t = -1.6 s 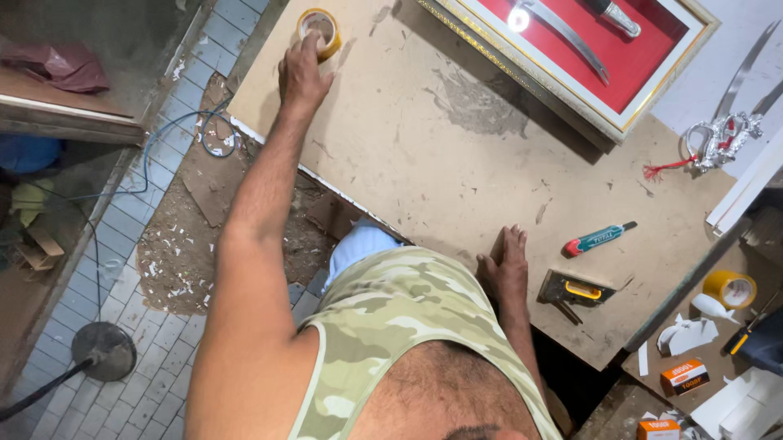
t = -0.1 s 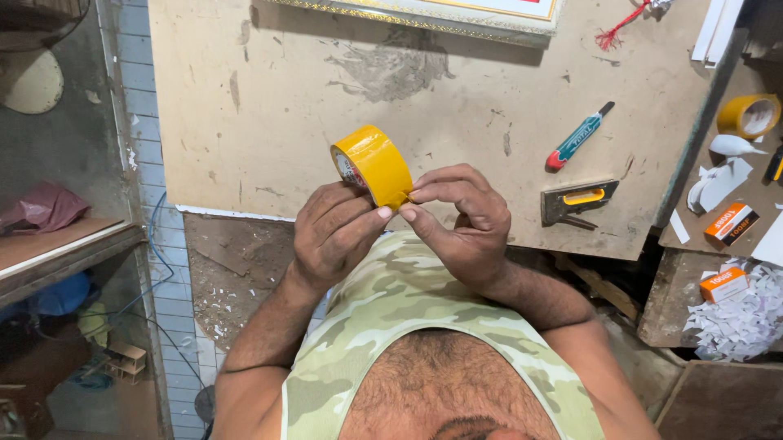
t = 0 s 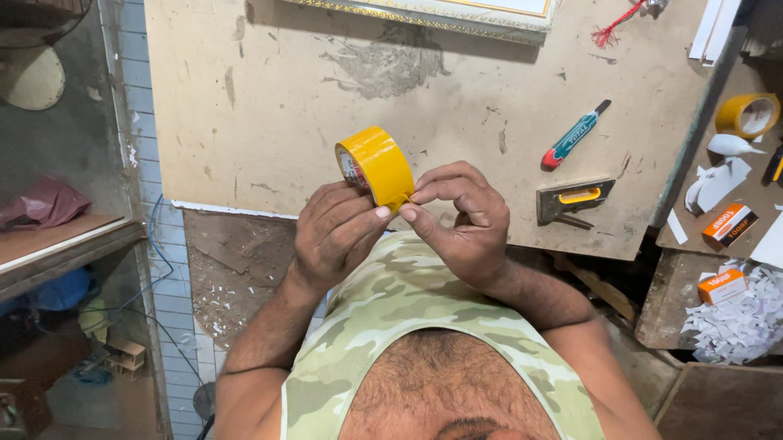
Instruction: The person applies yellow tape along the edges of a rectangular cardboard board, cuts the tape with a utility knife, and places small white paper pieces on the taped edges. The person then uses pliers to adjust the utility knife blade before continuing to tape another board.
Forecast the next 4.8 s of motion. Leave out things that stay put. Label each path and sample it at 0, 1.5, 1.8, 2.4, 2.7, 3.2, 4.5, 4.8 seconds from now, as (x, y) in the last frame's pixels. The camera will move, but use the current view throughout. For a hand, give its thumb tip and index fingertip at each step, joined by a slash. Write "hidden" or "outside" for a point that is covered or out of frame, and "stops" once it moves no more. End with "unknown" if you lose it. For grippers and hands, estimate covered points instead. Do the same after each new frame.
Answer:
yellow tape roll: (376, 167) (344, 319) (321, 275) (339, 292) (348, 297) (456, 282) (441, 197) (433, 204)
rectangular frame with cardboard backing: (422, 10) hidden (398, 11) (347, 178) (360, 181) (380, 177) stops
teal and red utility knife: (574, 137) (574, 137) (574, 137) (574, 137) (574, 137) (574, 137) (607, 121) (569, 208)
left hand: (392, 217)/(379, 211) (334, 303)/(334, 304) (313, 262)/(314, 264) (335, 289)/(336, 286) (345, 294)/(345, 292) (459, 285)/(451, 277) (476, 209)/(467, 188) (547, 208)/(538, 185)

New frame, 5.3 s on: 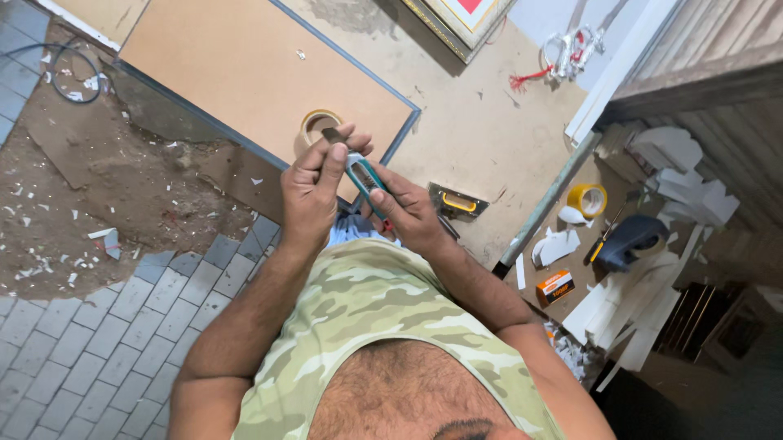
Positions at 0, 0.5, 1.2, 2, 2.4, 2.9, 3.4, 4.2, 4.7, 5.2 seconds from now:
teal and red utility knife: (363, 178) (67, 223) outside outside outside outside outside outside outside outside
left hand: (338, 149)/(348, 130) outside outside outside outside outside outside outside outside outside
right hand: (375, 195)/(361, 164) (98, 226)/(61, 192) outside outside outside outside outside outside outside outside

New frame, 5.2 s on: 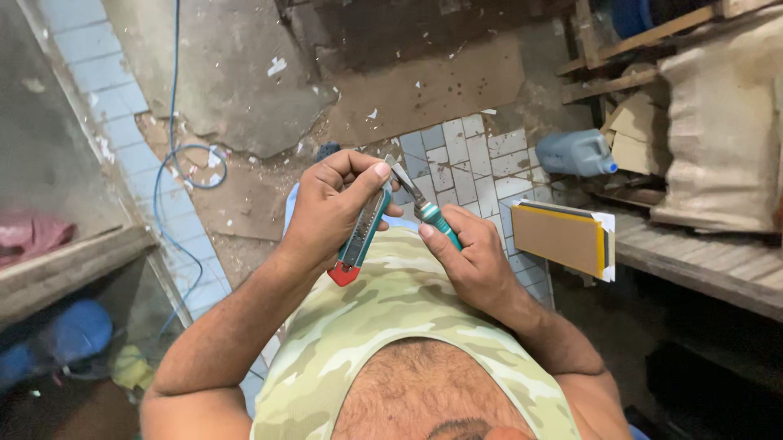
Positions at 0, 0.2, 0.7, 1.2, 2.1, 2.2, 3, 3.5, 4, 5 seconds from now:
teal and red utility knife: (365, 229) (366, 154) outside outside outside outside outside outside outside outside
teal-handled pliers: (428, 211) (434, 151) outside outside outside outside outside outside outside outside
left hand: (381, 167)/(387, 174) (395, 91)/(397, 105) outside outside outside outside outside outside outside outside
right hand: (423, 230)/(436, 240) (429, 165)/(436, 182) (466, 8)/(463, 24) outside outside outside outside outside outside outside

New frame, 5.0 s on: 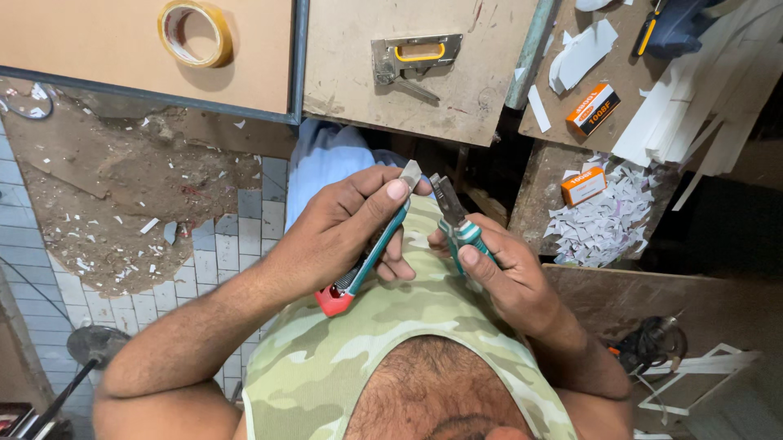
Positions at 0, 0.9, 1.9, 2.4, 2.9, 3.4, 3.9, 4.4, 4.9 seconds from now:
teal and red utility knife: (371, 247) (381, 242) (389, 256) (394, 250) (397, 261) (385, 244) (392, 243) (399, 253) (400, 248)
teal-handled pliers: (461, 230) (463, 226) (464, 245) (462, 241) (462, 251) (478, 190) (487, 219) (471, 236) (466, 238)
left hand: (396, 188)/(427, 191) (409, 185)/(431, 189) (417, 206)/(411, 213) (418, 204)/(417, 208) (418, 220)/(414, 225) (415, 212)/(419, 194) (418, 198)/(434, 186) (429, 207)/(429, 210) (421, 208)/(428, 207)
right hand: (464, 252)/(438, 244) (458, 243)/(461, 247) (456, 263)/(465, 270) (450, 260)/(458, 248) (449, 267)/(464, 281) (464, 213)/(464, 216) (480, 236)/(467, 219) (468, 253)/(472, 253) (458, 253)/(462, 252)

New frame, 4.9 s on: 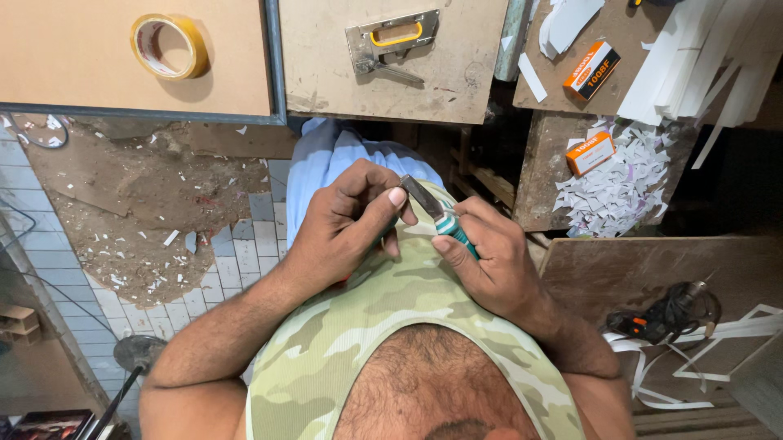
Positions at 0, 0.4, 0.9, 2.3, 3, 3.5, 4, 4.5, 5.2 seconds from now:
teal and red utility knife: (377, 241) (372, 242) (355, 241) (238, 226) (106, 72) (35, 140) outside (21, 52) (27, 32)
teal-handled pliers: (445, 224) (443, 227) (474, 138) (281, 54) outside outside (136, 0) (155, 8) (148, 0)
left hand: (394, 198)/(403, 196) (389, 205)/(389, 208) (381, 202)/(385, 185) (224, 179)/(243, 116) (105, 114)/(118, 22) (2, 59)/(55, 26) outside outside outside
right hand: (436, 240)/(445, 238) (444, 237)/(447, 261) (459, 160)/(454, 157) (277, 149)/(317, 141) outside (52, 12)/(106, 1) (139, 39)/(130, 7) (153, 45)/(188, 45) (145, 42)/(187, 41)

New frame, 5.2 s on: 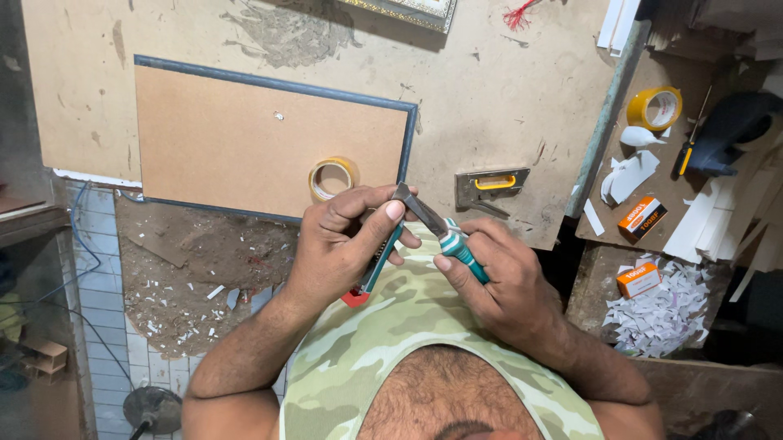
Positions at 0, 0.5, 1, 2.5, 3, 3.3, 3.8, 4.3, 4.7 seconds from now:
yellow tape roll: (333, 178) (333, 178) (333, 178) (333, 178) (333, 178) (333, 178) (331, 174) (386, 187) (403, 214)
teal and red utility knife: (379, 254) (380, 253) (374, 247) (329, 235) (371, 289) (379, 299) (468, 135) (490, 121) (490, 121)
teal-handled pliers: (449, 241) (443, 247) (482, 224) (540, 130) (561, 122) stops
left hand: (395, 211)/(411, 194) (392, 210)/(408, 198) (378, 211)/(393, 189) (302, 212)/(302, 194) (335, 273)/(333, 255) (349, 285)/(342, 269) (388, 178)/(357, 161) (409, 196)/(385, 190) (438, 223)/(408, 210)
right hand: (440, 262)/(452, 254) (436, 266)/(450, 268) (476, 245)/(475, 261) (537, 149)/(540, 145) (514, 112)/(519, 109) (477, 161)/(479, 160) (463, 159)/(465, 145) (450, 177)/(444, 149) (424, 214)/(424, 206)

